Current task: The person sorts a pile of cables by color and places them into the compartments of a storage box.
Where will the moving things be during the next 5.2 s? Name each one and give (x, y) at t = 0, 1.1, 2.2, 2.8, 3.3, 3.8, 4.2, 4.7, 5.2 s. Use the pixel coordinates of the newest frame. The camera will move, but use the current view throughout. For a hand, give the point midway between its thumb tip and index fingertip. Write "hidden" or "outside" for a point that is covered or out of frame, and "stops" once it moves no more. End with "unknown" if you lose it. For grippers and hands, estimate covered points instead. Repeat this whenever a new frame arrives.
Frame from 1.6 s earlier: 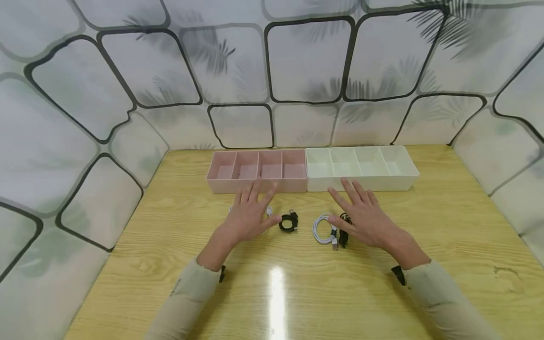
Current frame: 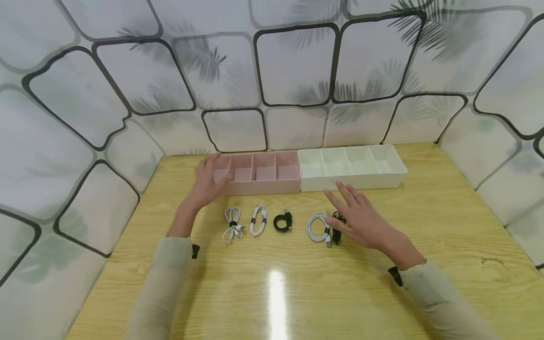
black bundled cable: (337, 230) (337, 230) (337, 230) (337, 230) (339, 226) (339, 222) (338, 220) (337, 217) (323, 202)
left hand: (225, 165) (212, 169) stops

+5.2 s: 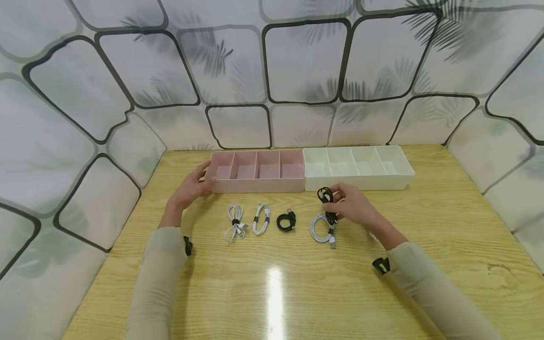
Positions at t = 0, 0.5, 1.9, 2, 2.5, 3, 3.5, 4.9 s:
black bundled cable: (328, 203) (314, 179) (299, 163) (298, 164) (294, 171) stops
right hand: (325, 199) (312, 173) (297, 157) (297, 157) (299, 157) (299, 155) (302, 154) (288, 201)

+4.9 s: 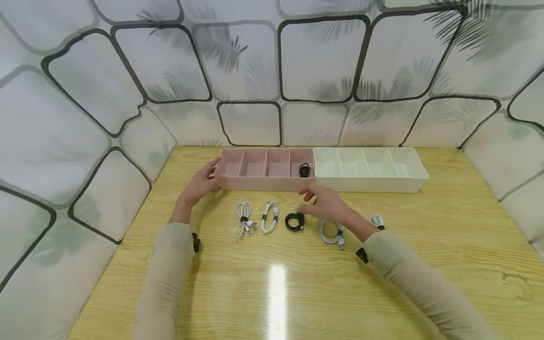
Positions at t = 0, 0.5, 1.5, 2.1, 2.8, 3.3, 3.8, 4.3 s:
black coiled cable: (295, 221) (295, 221) (295, 222) (296, 222) (297, 220) (296, 218) (297, 213) (294, 204)
right hand: (299, 200) (294, 209) (292, 214) (295, 214) (295, 212) (294, 211) (296, 208) (296, 200)

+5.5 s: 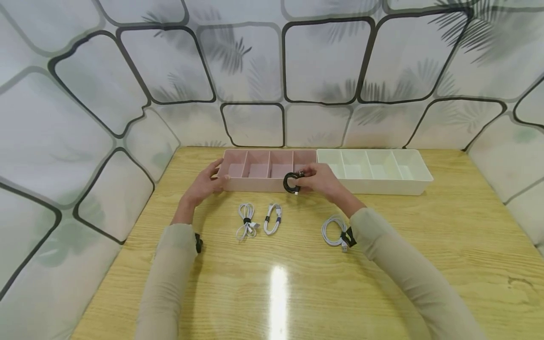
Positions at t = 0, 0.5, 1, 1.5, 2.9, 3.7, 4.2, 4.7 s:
black coiled cable: (292, 182) (287, 173) (284, 168) (287, 165) (278, 176) stops
right hand: (294, 178) (290, 169) (287, 164) (289, 160) (292, 159) (296, 164) (300, 171) (302, 184)

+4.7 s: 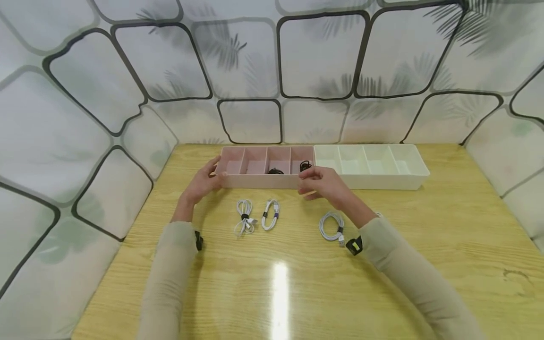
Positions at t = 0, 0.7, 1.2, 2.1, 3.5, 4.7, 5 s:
white round coiled cable: (332, 226) (332, 226) (332, 226) (332, 227) (335, 197) (336, 159) (335, 160)
right hand: (299, 180) (321, 197) (331, 207) (334, 215) (338, 186) (343, 151) (341, 152)

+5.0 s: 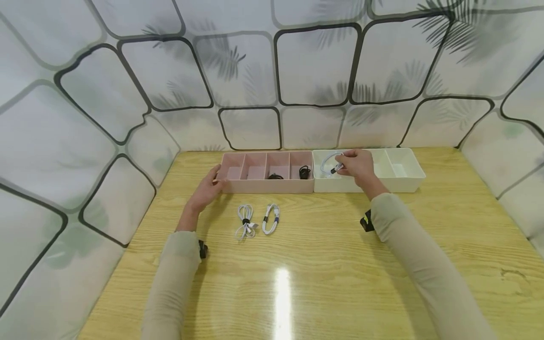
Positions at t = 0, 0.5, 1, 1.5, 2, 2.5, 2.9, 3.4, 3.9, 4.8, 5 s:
right hand: (338, 156) (336, 157) (338, 157) (340, 159) (341, 159) (343, 160) (344, 166) (353, 180) (366, 200) (372, 218) (374, 218)

